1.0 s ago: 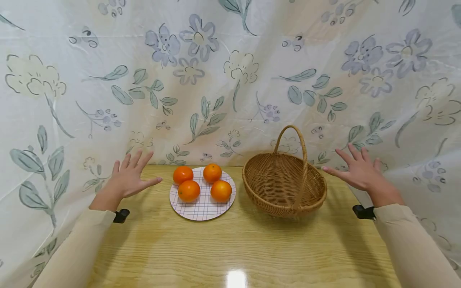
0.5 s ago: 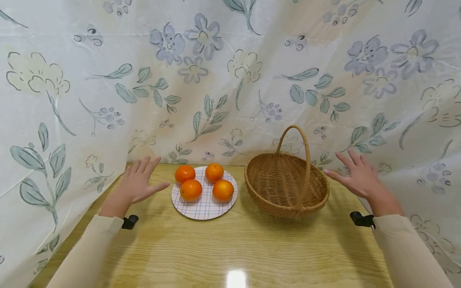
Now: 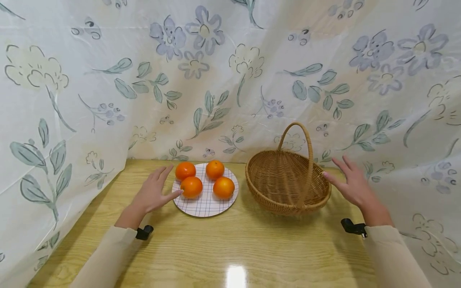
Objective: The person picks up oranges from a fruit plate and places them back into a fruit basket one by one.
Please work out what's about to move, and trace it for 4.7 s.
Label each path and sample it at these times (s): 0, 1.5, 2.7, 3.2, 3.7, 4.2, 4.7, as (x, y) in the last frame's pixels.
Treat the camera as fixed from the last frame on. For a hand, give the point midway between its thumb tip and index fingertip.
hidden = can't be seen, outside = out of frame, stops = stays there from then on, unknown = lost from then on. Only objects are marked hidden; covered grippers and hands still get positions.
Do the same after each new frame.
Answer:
orange: (191, 187) (191, 187) (191, 187) (194, 188) (201, 185) (211, 178) (227, 170)
left hand: (177, 179) (192, 187) (192, 187) (195, 188) (202, 184) (211, 176) (228, 168)
right hand: (332, 166) (328, 177) stops

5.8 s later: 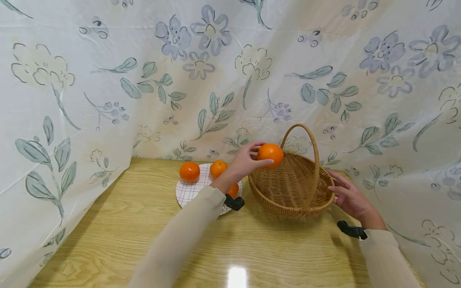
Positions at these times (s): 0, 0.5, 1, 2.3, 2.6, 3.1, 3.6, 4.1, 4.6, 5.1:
orange: (270, 156) (287, 159) (291, 159) (301, 167) (300, 168) (295, 179) (298, 179) (291, 192) stops
left hand: (272, 152) (288, 151) (297, 155) (301, 167) (300, 168) (299, 176) (300, 175) (298, 167) (279, 158) (253, 162)

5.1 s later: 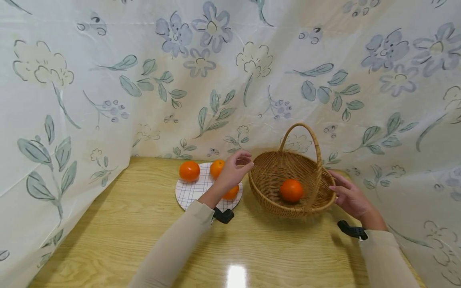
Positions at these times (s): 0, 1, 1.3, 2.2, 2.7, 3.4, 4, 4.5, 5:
orange: (189, 171) (189, 171) (189, 171) (189, 171) (189, 171) (193, 171) (210, 171) (226, 171) (242, 170)
left hand: (254, 160) (198, 157) (192, 157) (191, 168) (191, 169) (196, 169) (213, 169) (230, 170) (246, 168)

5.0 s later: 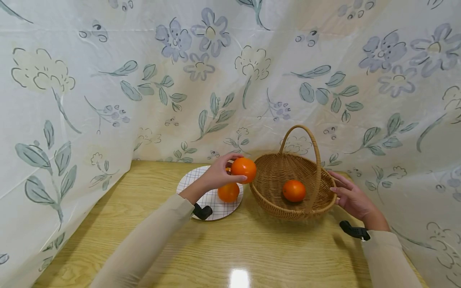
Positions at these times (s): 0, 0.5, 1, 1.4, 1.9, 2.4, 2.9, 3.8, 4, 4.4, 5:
orange: (243, 170) (256, 165) (274, 157) (284, 149) (289, 151) (286, 157) (279, 165) (267, 190) stops
left hand: (247, 168) (260, 161) (274, 153) (283, 146) (289, 149) (288, 154) (286, 165) (283, 166) (285, 161) (274, 157) (240, 168)

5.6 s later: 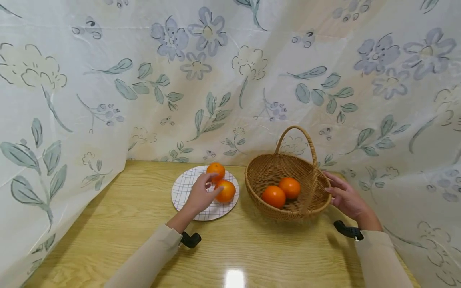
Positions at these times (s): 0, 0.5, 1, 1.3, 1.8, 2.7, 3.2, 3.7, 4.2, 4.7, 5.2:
orange: (225, 191) (223, 191) (224, 190) (224, 190) (224, 190) (223, 189) (226, 186) (228, 181) (234, 174) (241, 168) (251, 162)
left hand: (222, 182) (224, 187) (226, 188) (227, 189) (228, 189) (226, 187) (228, 183) (231, 178) (237, 171) (245, 165) (254, 158)

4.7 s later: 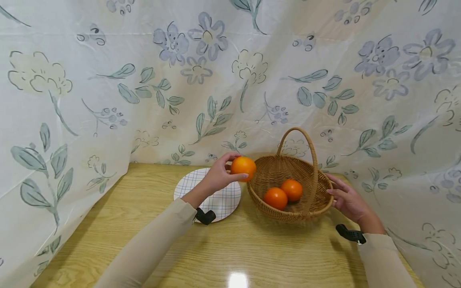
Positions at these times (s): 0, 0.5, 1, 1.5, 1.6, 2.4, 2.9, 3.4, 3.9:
orange: (243, 169) (252, 163) (263, 156) (271, 150) (273, 149) (276, 161) (276, 171) (281, 181) (280, 181)
left hand: (246, 166) (255, 159) (266, 151) (274, 146) (276, 146) (280, 158) (279, 167) (279, 168) (280, 161)

